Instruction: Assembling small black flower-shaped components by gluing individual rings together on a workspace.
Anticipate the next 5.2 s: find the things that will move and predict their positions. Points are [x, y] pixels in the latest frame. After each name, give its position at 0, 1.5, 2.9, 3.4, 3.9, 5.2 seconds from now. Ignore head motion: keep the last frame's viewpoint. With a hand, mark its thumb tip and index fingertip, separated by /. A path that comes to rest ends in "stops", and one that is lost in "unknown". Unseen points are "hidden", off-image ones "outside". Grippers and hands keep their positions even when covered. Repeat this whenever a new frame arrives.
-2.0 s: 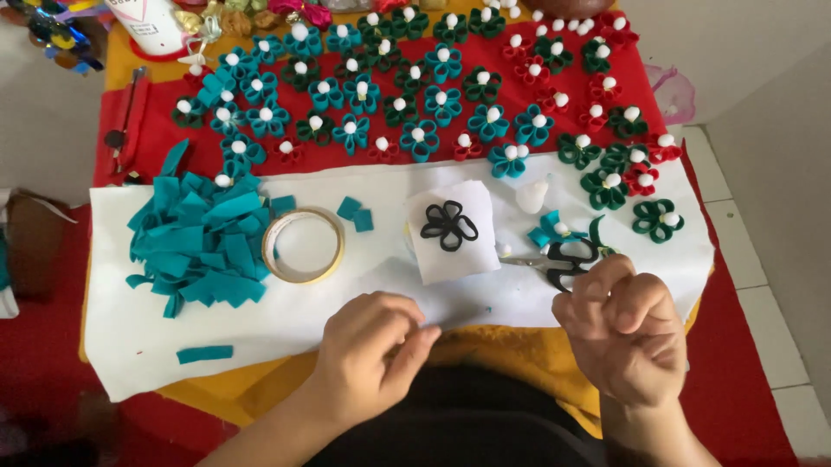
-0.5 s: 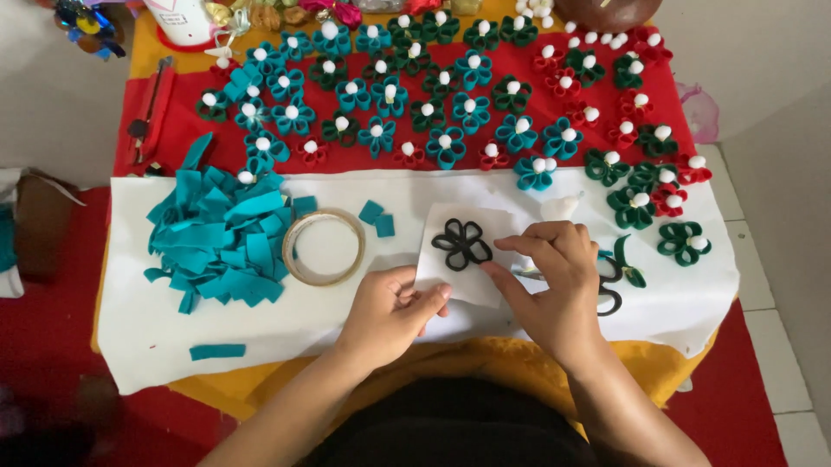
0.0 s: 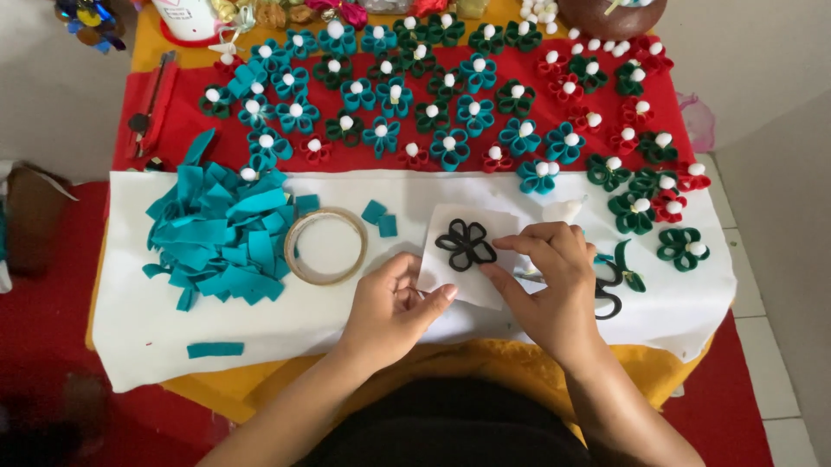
left hand: [442, 288]/[427, 284] [453, 297]/[416, 249] [466, 299]/[440, 240] [451, 300]/[418, 237] [412, 300]/[384, 263] [396, 322]/[402, 288]
right hand: [488, 261]/[498, 245] [722, 273]/[746, 274] [510, 279]/[499, 256] [637, 258]/[662, 259] [642, 249]/[683, 255] [618, 242]/[633, 237]

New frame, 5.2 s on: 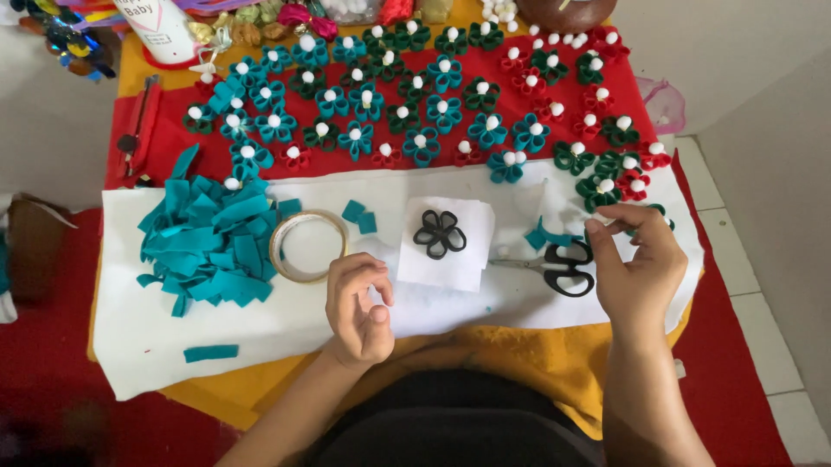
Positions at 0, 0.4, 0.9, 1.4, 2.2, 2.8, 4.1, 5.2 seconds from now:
small white pom-pom: hidden [562, 296] [496, 334] [477, 337] [437, 338] [401, 337] [388, 285] [391, 281]
white glue bottle: [530, 200] [530, 200] [530, 200] [530, 200] [530, 200] [530, 200] [550, 188] [511, 207]
left hand: [382, 308]/[387, 278] [470, 361]/[460, 337] [496, 348]/[497, 329] [487, 351]/[485, 334] [440, 346]/[432, 336] [396, 325]/[407, 351] [380, 299]/[388, 280] [395, 291]/[384, 272]
right hand: [593, 222]/[606, 216] [544, 301]/[606, 284] [492, 340]/[522, 325] [493, 346]/[513, 339] [584, 295]/[582, 305] [630, 276]/[589, 277] [545, 200]/[557, 189] [505, 207]/[507, 205]

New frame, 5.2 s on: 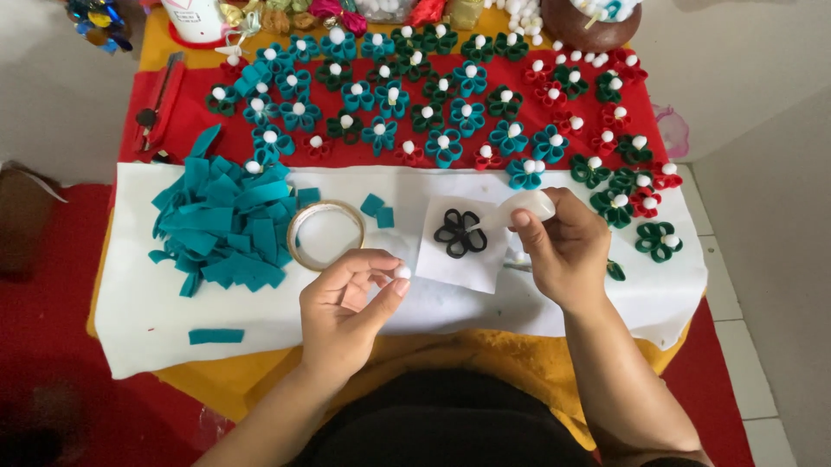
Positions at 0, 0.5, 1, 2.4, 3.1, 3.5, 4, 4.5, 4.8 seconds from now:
small white pom-pom: [403, 272] [410, 267] [440, 239] hidden [463, 232] stops
white glue bottle: [525, 209] [520, 212] [521, 214] [687, 209] [710, 211] [687, 204] [682, 193] [583, 186] [564, 193]
left hand: [407, 282]/[398, 263] [410, 274]/[401, 263] [435, 240]/[442, 235] [459, 235]/[466, 235] [452, 236]/[466, 230] [438, 238]/[460, 233] [442, 242]/[464, 236] [439, 243]/[455, 237] [438, 241]/[457, 235]
right hand: [520, 208]/[521, 206] [518, 213]/[519, 214] [515, 215]/[516, 217] [704, 211]/[683, 207] [724, 217]/[712, 203] [685, 216]/[701, 220] [660, 206]/[690, 197] [571, 202]/[593, 188] [559, 207]/[577, 201]

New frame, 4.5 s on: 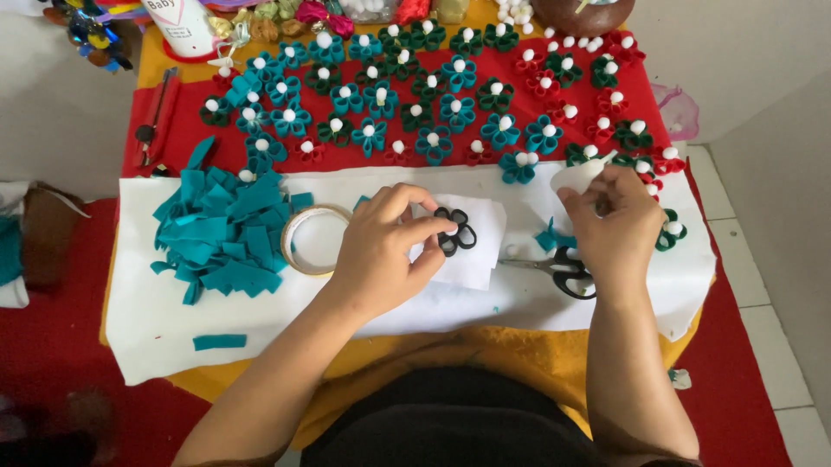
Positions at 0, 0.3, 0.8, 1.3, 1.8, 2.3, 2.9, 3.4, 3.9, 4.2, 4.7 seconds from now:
white glue bottle: [579, 175] [562, 184] stops
left hand: [431, 241]/[447, 234] [429, 240]/[448, 233] [405, 239]/[404, 245] [409, 250]/[403, 252] [406, 244]/[403, 243] [381, 243]/[405, 238] [394, 242]/[400, 251] [414, 238]/[409, 246] [415, 234]/[418, 232] [409, 234]/[417, 236] [419, 233]/[401, 251]
right hand: [569, 192]/[591, 177] [558, 198]/[577, 191] [578, 211]/[601, 188] [665, 220]/[676, 222] [549, 268]/[557, 265] [538, 284]/[539, 274] [529, 288]/[531, 275] [523, 280]/[521, 263] [524, 259]/[520, 253] [521, 222]/[526, 225] [671, 264]/[830, 309]

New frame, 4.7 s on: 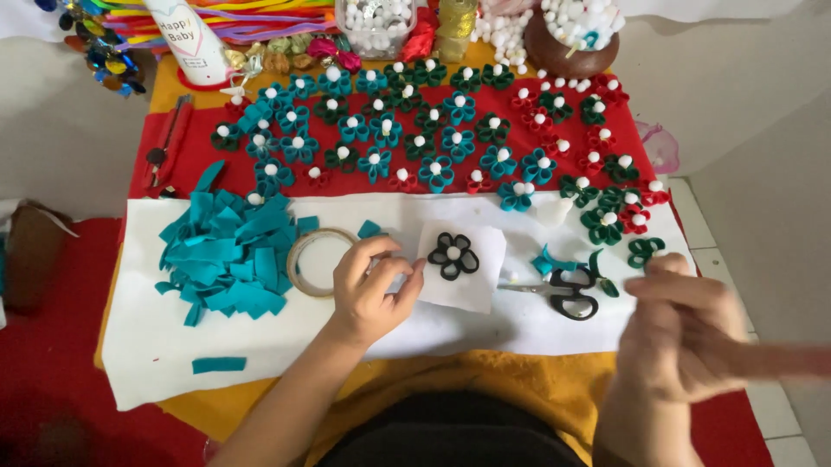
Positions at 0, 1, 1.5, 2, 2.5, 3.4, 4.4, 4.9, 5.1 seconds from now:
left hand: [422, 257]/[405, 273] [419, 262]/[405, 275] [420, 262]/[406, 275] [421, 265]/[408, 276] [422, 267]/[407, 279] [421, 262]/[407, 275] [444, 296]/[447, 272] [442, 284]/[434, 265] [443, 281]/[428, 266]
right hand: [658, 289]/[800, 329] [653, 391]/[631, 386] [684, 367]/[754, 325] [704, 450]/[730, 460] [604, 358]/[762, 334] [586, 344]/[622, 265] [502, 253]/[457, 254] [500, 260]/[465, 252] [474, 254]/[467, 247]

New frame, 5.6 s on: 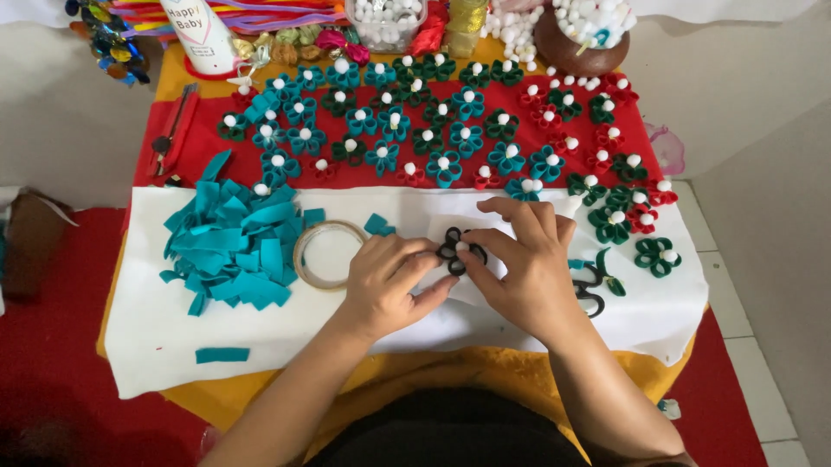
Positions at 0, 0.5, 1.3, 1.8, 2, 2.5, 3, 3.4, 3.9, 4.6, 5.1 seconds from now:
black felt flower: [461, 250] [461, 251] [465, 252] [465, 252] [465, 252] [466, 254] [470, 255] [470, 250] [470, 252] [418, 192] [441, 232]
small white pom-pom: [462, 248] [462, 247] [465, 249] [465, 249] [465, 249] [465, 251] [468, 252] [467, 245] [465, 246] [407, 188] [432, 226]
left hand: [455, 273]/[441, 262] [455, 273]/[441, 264] [442, 283]/[439, 271] [444, 259]/[450, 257] [447, 246]/[451, 246] [453, 249]/[456, 249] [455, 236]/[448, 251] [457, 236]/[452, 241] [453, 239]/[451, 241] [393, 181]/[388, 187] [417, 219]/[416, 221]
right hand: [466, 250]/[470, 243] [464, 250]/[472, 243] [501, 254]/[497, 254] [561, 302]/[539, 302] [561, 302]/[539, 297] [563, 299]/[543, 297] [586, 317]/[559, 307] [580, 311]/[560, 306] [497, 294]/[483, 287] [506, 288]/[492, 284] [518, 302]/[509, 281]

